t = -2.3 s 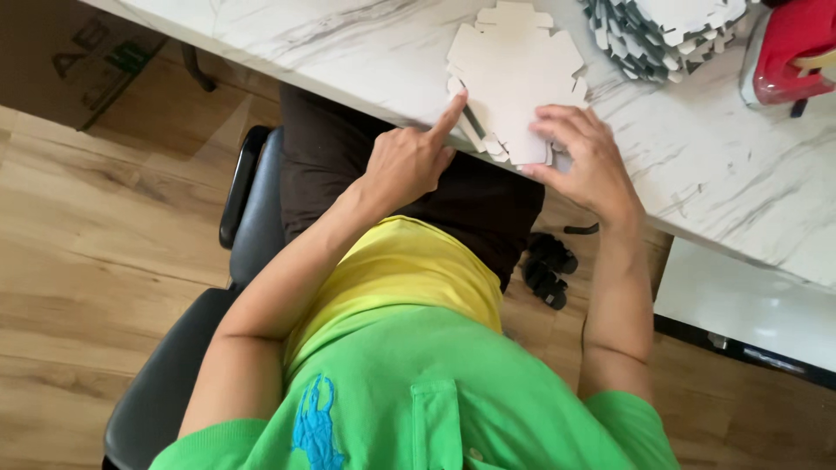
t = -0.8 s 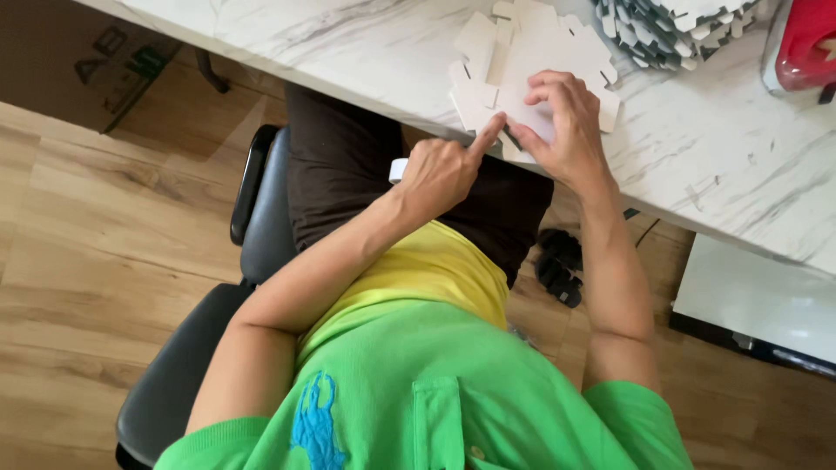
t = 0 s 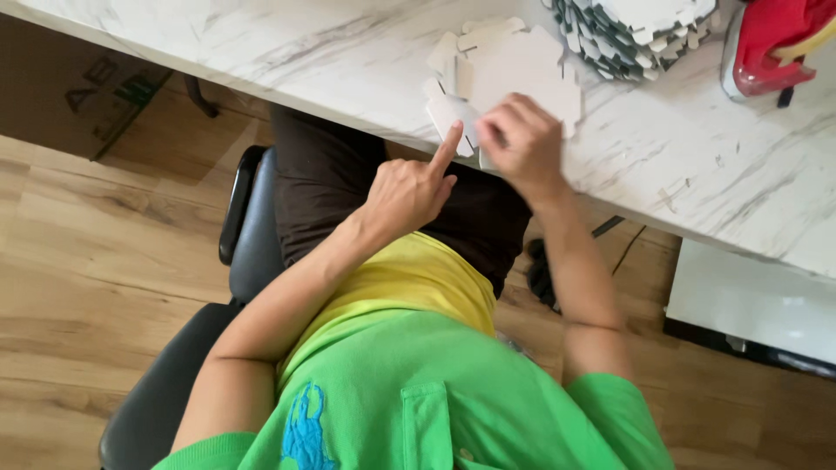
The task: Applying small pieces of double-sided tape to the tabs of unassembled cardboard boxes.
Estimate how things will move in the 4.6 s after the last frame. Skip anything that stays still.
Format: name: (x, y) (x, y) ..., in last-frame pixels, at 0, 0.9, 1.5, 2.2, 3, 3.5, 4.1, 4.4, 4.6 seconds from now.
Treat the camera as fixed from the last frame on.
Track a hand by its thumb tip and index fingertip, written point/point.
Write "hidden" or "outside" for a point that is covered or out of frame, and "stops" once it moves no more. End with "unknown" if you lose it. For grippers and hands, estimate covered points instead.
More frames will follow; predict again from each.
white octagonal cardboard box blank: (512, 81) (491, 78) (497, 90) (506, 78) (493, 68) (504, 72) stops
left hand: (450, 181)/(458, 125) (442, 188)/(451, 136) (439, 160)/(453, 117) (453, 181)/(466, 131) (444, 168)/(447, 116) (463, 154)/(457, 98) (452, 153)/(453, 98) stops
right hand: (473, 124)/(483, 129) (474, 143)/(483, 144) (517, 171)/(522, 131) (512, 153)/(518, 150) (467, 129)/(473, 128) (479, 124)/(486, 118) (578, 107)/(589, 99) (527, 143)/(531, 122) (522, 141)/(526, 125)

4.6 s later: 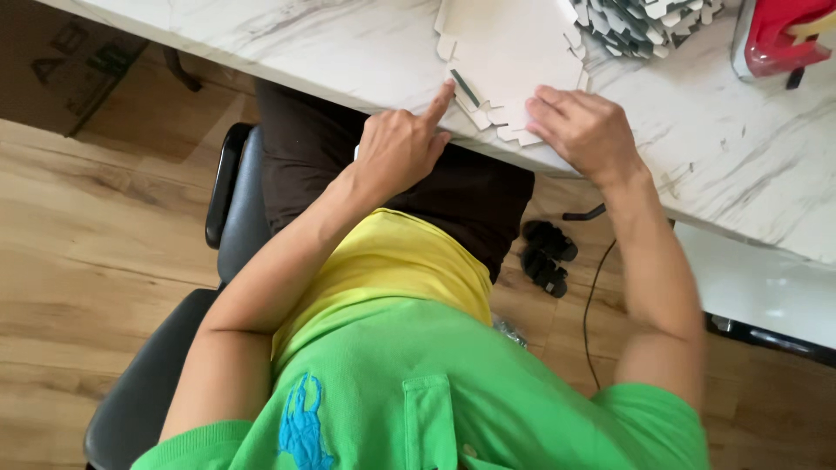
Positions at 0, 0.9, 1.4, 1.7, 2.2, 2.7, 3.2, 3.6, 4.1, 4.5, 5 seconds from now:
white octagonal cardboard box blank: (512, 50) (491, 28) (493, 42) (492, 43) (494, 56) (486, 43) (494, 39) (490, 43) (488, 22) stops
white roll of double-sided tape: (358, 153) (349, 152) (362, 162) (369, 161) (374, 148) (419, 139) (367, 144) (372, 152) stops
left hand: (446, 134)/(448, 79) (434, 128)/(427, 78) (446, 145)/(447, 91) (454, 148)/(456, 99) (432, 126)/(452, 103) (434, 81)/(438, 84) (441, 131)/(451, 118) (432, 135)/(464, 89) stops
right hand: (524, 124)/(529, 107) (488, 78)/(484, 76) (474, 106)/(483, 115) (472, 104)/(488, 94) (544, 109)/(539, 97) (537, 113)/(529, 102) (478, 102)/(493, 109) (486, 98)/(493, 86) (485, 78)/(452, 62) (491, 81)/(480, 62) (496, 77)/(488, 64)

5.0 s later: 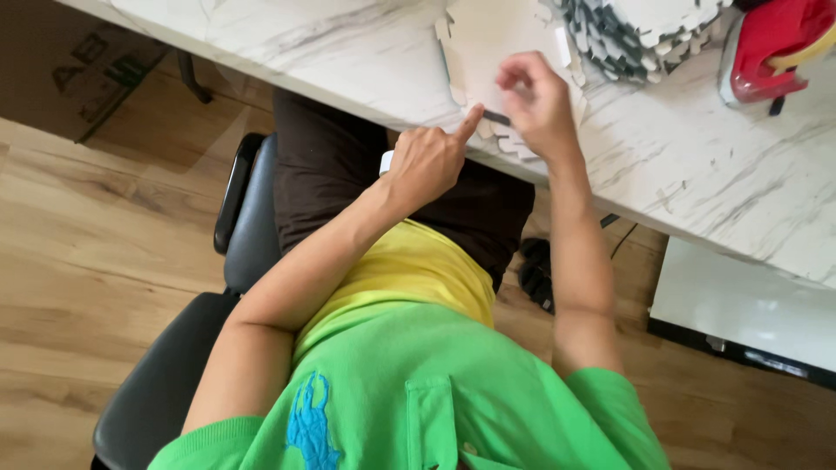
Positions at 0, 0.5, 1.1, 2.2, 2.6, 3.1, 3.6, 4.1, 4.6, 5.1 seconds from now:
white octagonal cardboard box blank: (500, 47) (513, 59) (512, 65) (512, 65) (512, 65) (508, 60) (512, 70) stops
white roll of double-sided tape: (388, 163) (434, 172) (504, 186) (464, 170) (467, 202) (425, 171) (392, 148) (392, 154) (391, 155) (457, 158)
small piece of white tape: hidden hidden hidden hidden hidden (507, 81) (497, 86) (475, 100) stops
left hand: (451, 150)/(478, 106) (467, 152)/(487, 109) (487, 195)/(516, 138) (479, 194)/(490, 186) (474, 198)/(482, 207) (473, 161)/(459, 165) (449, 147)/(484, 112) (448, 149)/(492, 118) (460, 149)/(485, 118) (450, 136)/(460, 127)
right hand: (510, 93)/(502, 80) (637, 227)/(641, 198) (665, 209)/(638, 231) (489, 195)/(522, 164) (479, 201)/(480, 205) (504, 118)/(513, 85) (500, 94)/(504, 88) (480, 95)/(487, 98) (481, 80)/(503, 79) (457, 186)/(459, 148)

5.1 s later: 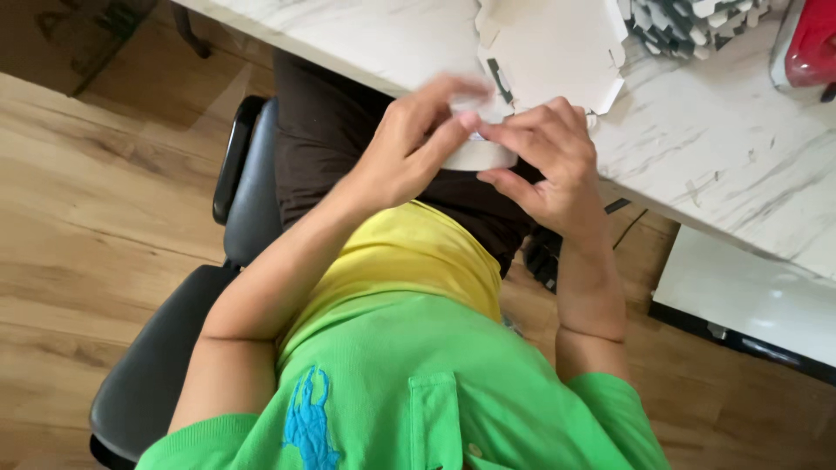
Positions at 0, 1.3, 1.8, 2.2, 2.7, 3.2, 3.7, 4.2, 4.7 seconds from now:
white roll of double-sided tape: (478, 144) (427, 124) (396, 109) (393, 114) (395, 117) (457, 151) (477, 153) (448, 122) (428, 115)
left hand: (472, 119)/(485, 108) (451, 68)/(453, 75) (461, 112)/(496, 73) (462, 113)/(505, 80) (463, 115)/(504, 84) (460, 113)/(488, 64) (468, 154)/(475, 159) (459, 162)/(456, 163) (412, 129)/(430, 116)

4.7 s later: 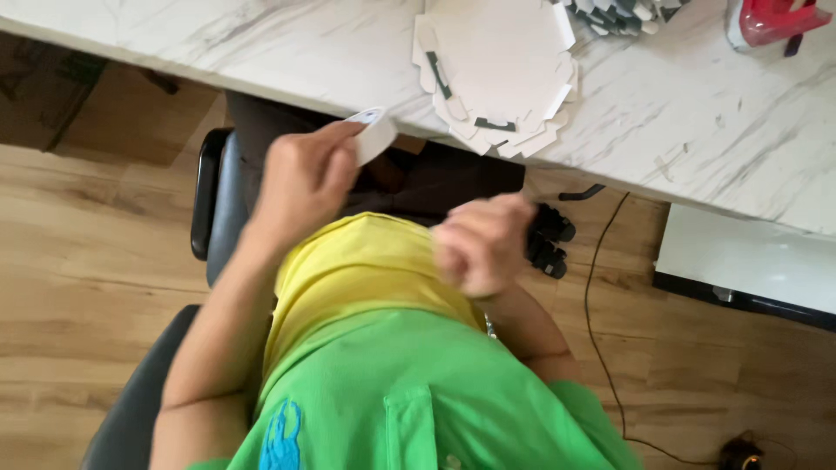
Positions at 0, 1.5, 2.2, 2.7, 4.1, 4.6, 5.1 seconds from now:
white octagonal cardboard box blank: (496, 57) (498, 52) (501, 52) (500, 53) (510, 69) (510, 69) (514, 61)
white roll of double-sided tape: (368, 136) (357, 148) (357, 142) (354, 148) (424, 176) (423, 167) (375, 153)
small piece of white tape: hidden hidden hidden hidden hidden (495, 234) (490, 50)
left hand: (353, 153)/(371, 136) (414, 127)/(451, 83) (422, 128)/(459, 95) (426, 135)/(454, 95) (437, 196)/(426, 209) (414, 175)/(417, 179) (449, 155)/(468, 119)
right hand: (445, 223)/(448, 209) (464, 75)/(483, 15) (448, 61)/(453, 60) (449, 46)/(456, 8) (436, 214)/(442, 198) (495, 224)/(501, 221) (484, 108)/(499, 47)

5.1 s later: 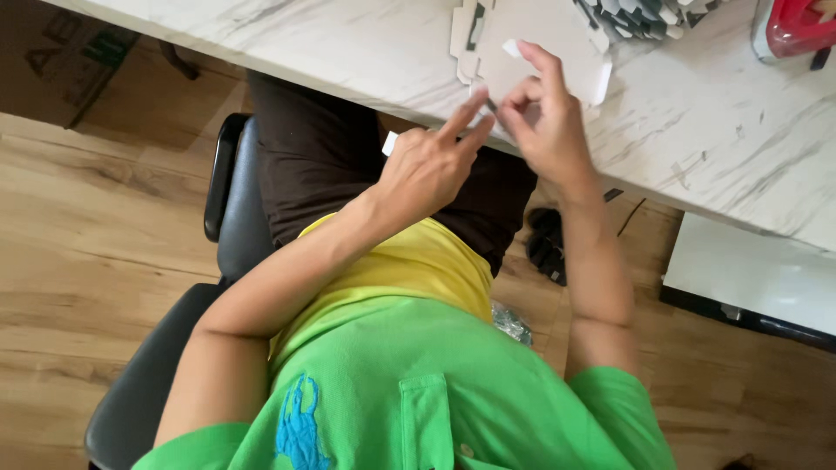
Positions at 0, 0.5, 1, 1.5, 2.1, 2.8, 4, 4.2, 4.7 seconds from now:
white roll of double-sided tape: (392, 145) (388, 146) (392, 148) (387, 146) (452, 177) (449, 167) (387, 136) (391, 130) (381, 123)
small piece of white tape: (512, 48) (504, 75) (482, 100) (482, 100) (483, 100) (483, 100) hidden hidden hidden
small piece of white tape: hidden hidden hidden hidden hidden hidden (507, 35) (507, 24) (483, 70)
left hand: (464, 151)/(485, 116) (448, 143)/(503, 110) (445, 145)/(500, 112) (458, 146)/(494, 117) (447, 154)/(458, 135) (454, 184)/(457, 190) (447, 131)/(487, 85) (462, 116)/(483, 90) (453, 120)/(493, 91)
right hand: (502, 106)/(521, 46) (509, 80)/(507, 85) (485, 86)/(492, 64) (480, 97)/(505, 37) (454, 201)/(464, 166) (461, 191)/(467, 194) (495, 93)/(515, 41) (503, 89)/(521, 34) (494, 62)/(494, 56)

